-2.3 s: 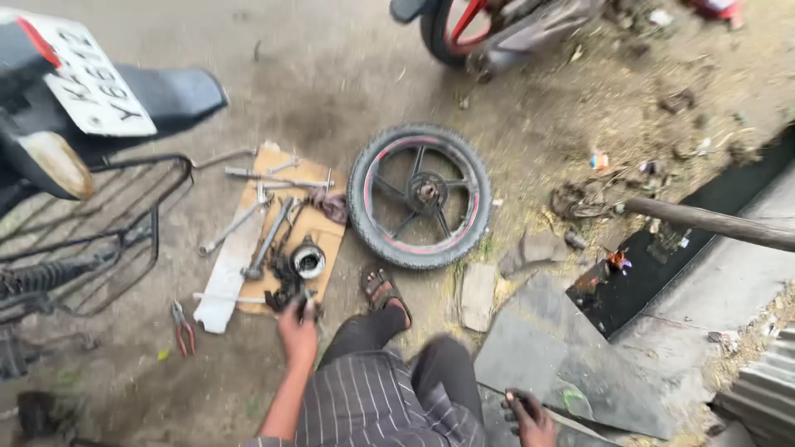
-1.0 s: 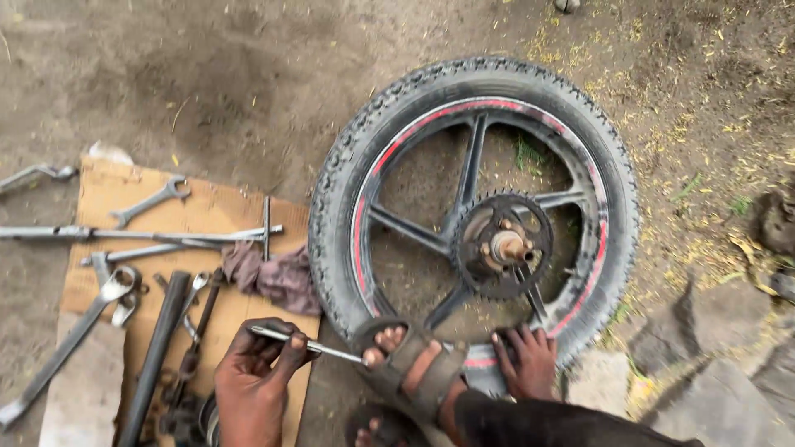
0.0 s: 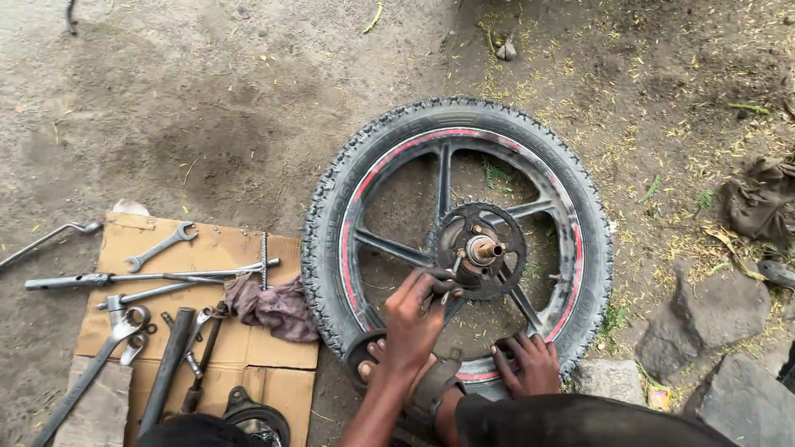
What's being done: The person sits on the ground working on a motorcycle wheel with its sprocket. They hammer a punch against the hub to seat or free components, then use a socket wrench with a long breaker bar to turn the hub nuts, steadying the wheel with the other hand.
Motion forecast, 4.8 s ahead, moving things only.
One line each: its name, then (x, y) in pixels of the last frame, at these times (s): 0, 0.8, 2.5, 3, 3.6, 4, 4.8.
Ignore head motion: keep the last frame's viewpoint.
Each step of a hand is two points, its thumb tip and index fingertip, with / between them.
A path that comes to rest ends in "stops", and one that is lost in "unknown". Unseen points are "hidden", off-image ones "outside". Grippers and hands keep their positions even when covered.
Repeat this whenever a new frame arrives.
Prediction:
thin steel punch: (452, 276) (482, 278) hidden hidden (451, 269) (464, 258) (466, 253)
metal-handled hammer: (168, 370) (168, 370) (168, 370) (168, 370) outside outside outside
left hand: (446, 294)/(452, 284) (457, 285)/(461, 269) (77, 441)/(54, 417) outside outside outside outside
right hand: (494, 354)/(503, 344) (478, 301)/(493, 265) unknown

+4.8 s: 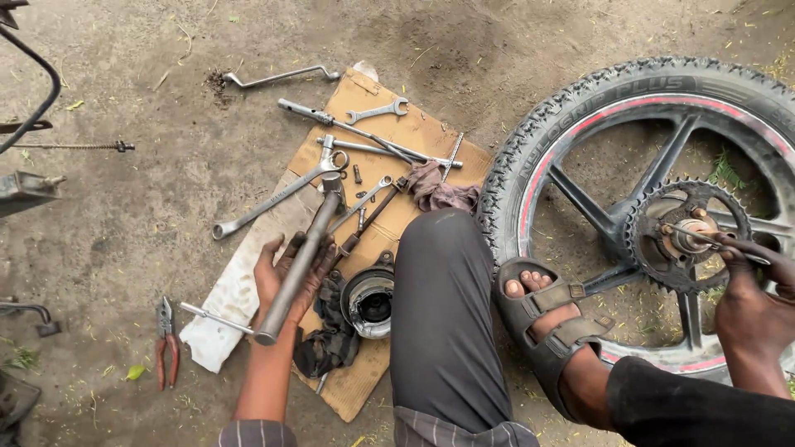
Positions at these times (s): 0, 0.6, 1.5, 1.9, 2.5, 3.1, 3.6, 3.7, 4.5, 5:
thin steel punch: (720, 245) (720, 250) (720, 267) (703, 259) (699, 261) (706, 262) (700, 257) (701, 265) (704, 249) (710, 258)
metal-handled hammer: (304, 258) (374, 228) (682, 394) (660, 381) (659, 376) (665, 378) (660, 356) (658, 374) (646, 359) (646, 361)
left hand: (290, 236)/(300, 231) (417, 248)/(401, 216) (744, 405)/(723, 359) (702, 374)/(682, 336) (706, 364)/(693, 329) (700, 363)/(683, 328) (718, 364)/(700, 328) (694, 355)/(679, 329) (674, 347)/(657, 321) (673, 351)/(654, 324)
right hand: (727, 247)/(723, 243) (717, 256)/(729, 242) (712, 265)/(716, 247) (706, 274)/(706, 247) (704, 279)/(706, 249) (698, 280)/(705, 251) (703, 274)/(703, 251) (700, 277)/(703, 252) (692, 264)/(706, 251) (695, 257)/(705, 247)

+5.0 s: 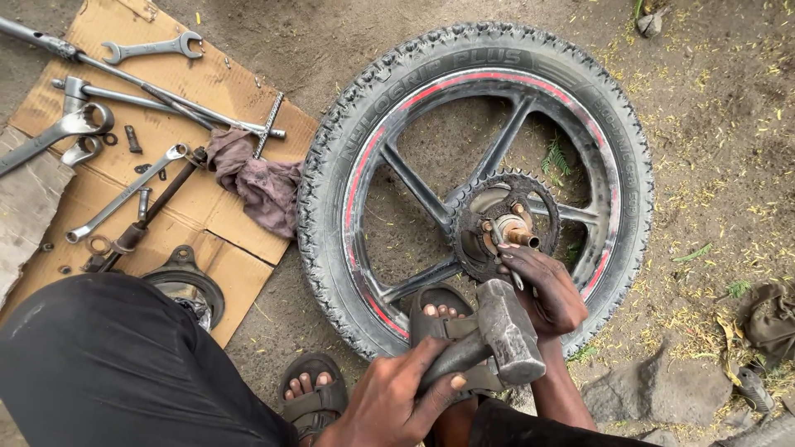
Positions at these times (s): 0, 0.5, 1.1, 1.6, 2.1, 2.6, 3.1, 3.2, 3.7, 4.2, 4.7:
thin steel punch: (511, 267) (512, 263) (512, 264) (526, 250) (527, 246) (518, 253) (507, 242) (508, 245) (530, 240) (532, 244) (516, 235)
metal-handled hammer: (457, 358) (474, 369) (484, 362) (464, 359) (495, 379) (495, 365) (485, 338) (486, 348) (529, 377) (516, 359) (510, 358)
left hand: (456, 379)/(449, 342) (472, 388)/(463, 345) (491, 381)/(475, 350) (467, 378)/(465, 335) (501, 394)/(488, 345) (492, 378)/(484, 334) (498, 378)/(491, 342) (490, 362)/(481, 337) (522, 399)/(509, 358) (507, 374)/(492, 351) (508, 386)/(492, 349)
right hand: (499, 264)/(508, 255) (498, 267)/(507, 247) (509, 272)/(508, 248) (526, 247)/(532, 244) (531, 245)/(528, 236) (526, 258)/(530, 245) (515, 259)/(527, 247) (511, 262)/(527, 248) (542, 243)/(537, 239) (528, 236)/(517, 229) (516, 230)/(518, 227)

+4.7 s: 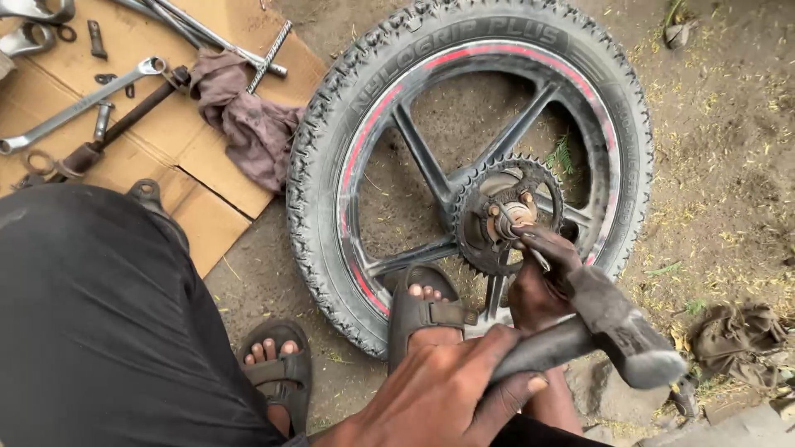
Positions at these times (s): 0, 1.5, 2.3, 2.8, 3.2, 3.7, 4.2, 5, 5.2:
thin steel punch: (528, 242) (523, 237) (534, 242) (555, 232) (551, 238) (527, 232) (536, 240) (630, 238) (620, 237)
metal-handled hammer: (532, 355) (513, 349) (501, 341) (488, 321) (491, 330) (524, 341) (542, 358) (469, 266) (426, 237)
left hand: (531, 381)/(509, 345) (527, 382)/(521, 344) (501, 347)/(486, 339) (494, 338)/(477, 323) (493, 348)/(477, 325) (527, 369)/(507, 341) (534, 376)/(514, 341) (477, 303)/(485, 292) (432, 253)/(452, 266)
right hand: (529, 237)/(532, 235) (532, 233)/(531, 231) (544, 244)/(551, 232) (558, 231)/(567, 228) (549, 242)/(564, 234) (534, 239)/(530, 229) (535, 228)/(538, 223) (627, 233)/(635, 235) (628, 239)/(636, 240)

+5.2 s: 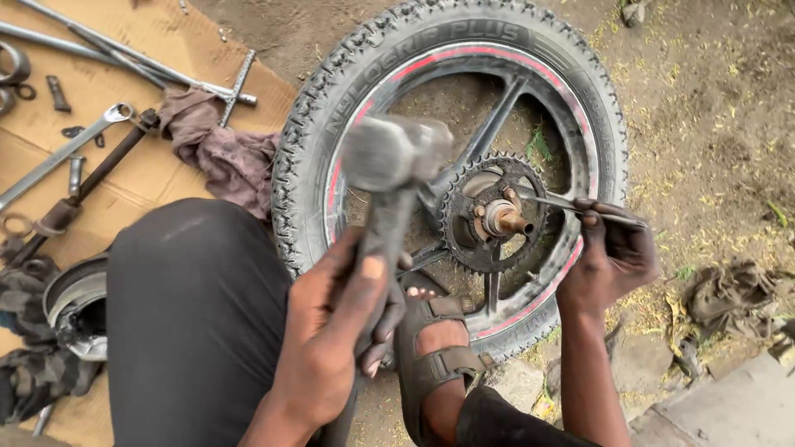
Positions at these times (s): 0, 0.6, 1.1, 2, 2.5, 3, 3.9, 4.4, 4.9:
thin steel punch: (584, 211) (556, 195) (557, 202) hidden hidden (550, 197) hidden hidden (539, 180)
metal-handled hammer: (379, 248) (378, 260) (358, 268) (592, 272) (579, 240) (565, 200) (597, 258) (598, 235) (543, 212)
left hand: (384, 266)/(413, 272) (372, 274)/(402, 289) (351, 281)/(382, 292) (607, 296)/(563, 272) (613, 268)/(565, 256) (610, 224)/(555, 206) (629, 282)/(583, 261) (625, 263)/(555, 261) (596, 234)/(526, 220)
right hand: (592, 212)/(600, 211) (562, 196)/(567, 190) (560, 203)/(566, 200) (521, 211)/(544, 203) (521, 202)/(530, 200) (543, 198)/(547, 187) (516, 199)/(534, 188) (508, 194)/(515, 190) (534, 181)/(529, 177)

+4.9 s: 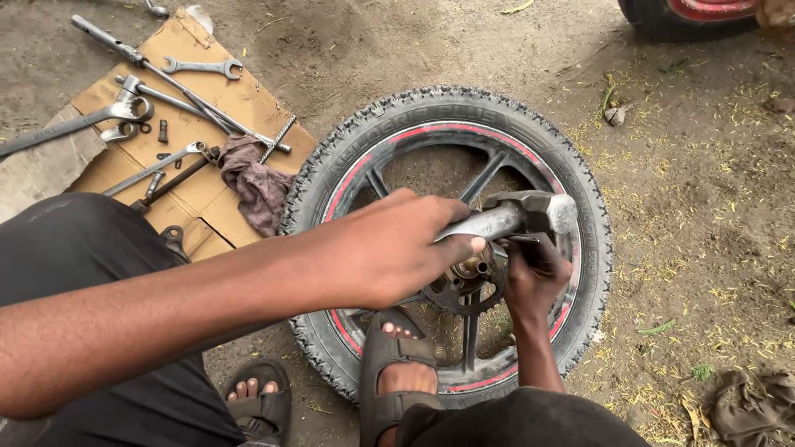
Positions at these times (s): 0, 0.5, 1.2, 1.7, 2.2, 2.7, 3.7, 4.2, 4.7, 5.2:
thin steel punch: (522, 240) hidden hidden hidden hidden hidden (505, 250) (508, 255) hidden hidden
metal-handled hammer: (460, 231) (492, 252) (497, 263) (505, 265) (497, 260) (462, 269) (376, 272) (367, 264) (504, 260) (483, 263)
left hand: (490, 243)/(456, 242) (503, 264)/(479, 265) (512, 277)/(476, 282) (520, 280)/(495, 293) (511, 278)/(490, 276) (493, 270)/(485, 268) (376, 283)/(367, 265) (368, 271)/(364, 264) (526, 269)/(511, 263) (509, 275)/(488, 267)
right hand: (517, 241)/(512, 237) (497, 245)/(503, 247) (510, 262)/(512, 263) (507, 246)/(505, 243) (494, 246)/(498, 242) (489, 250)/(501, 242) (491, 248)/(494, 240) (495, 248)/(493, 245) (479, 260)/(489, 240) (474, 266)/(482, 259)

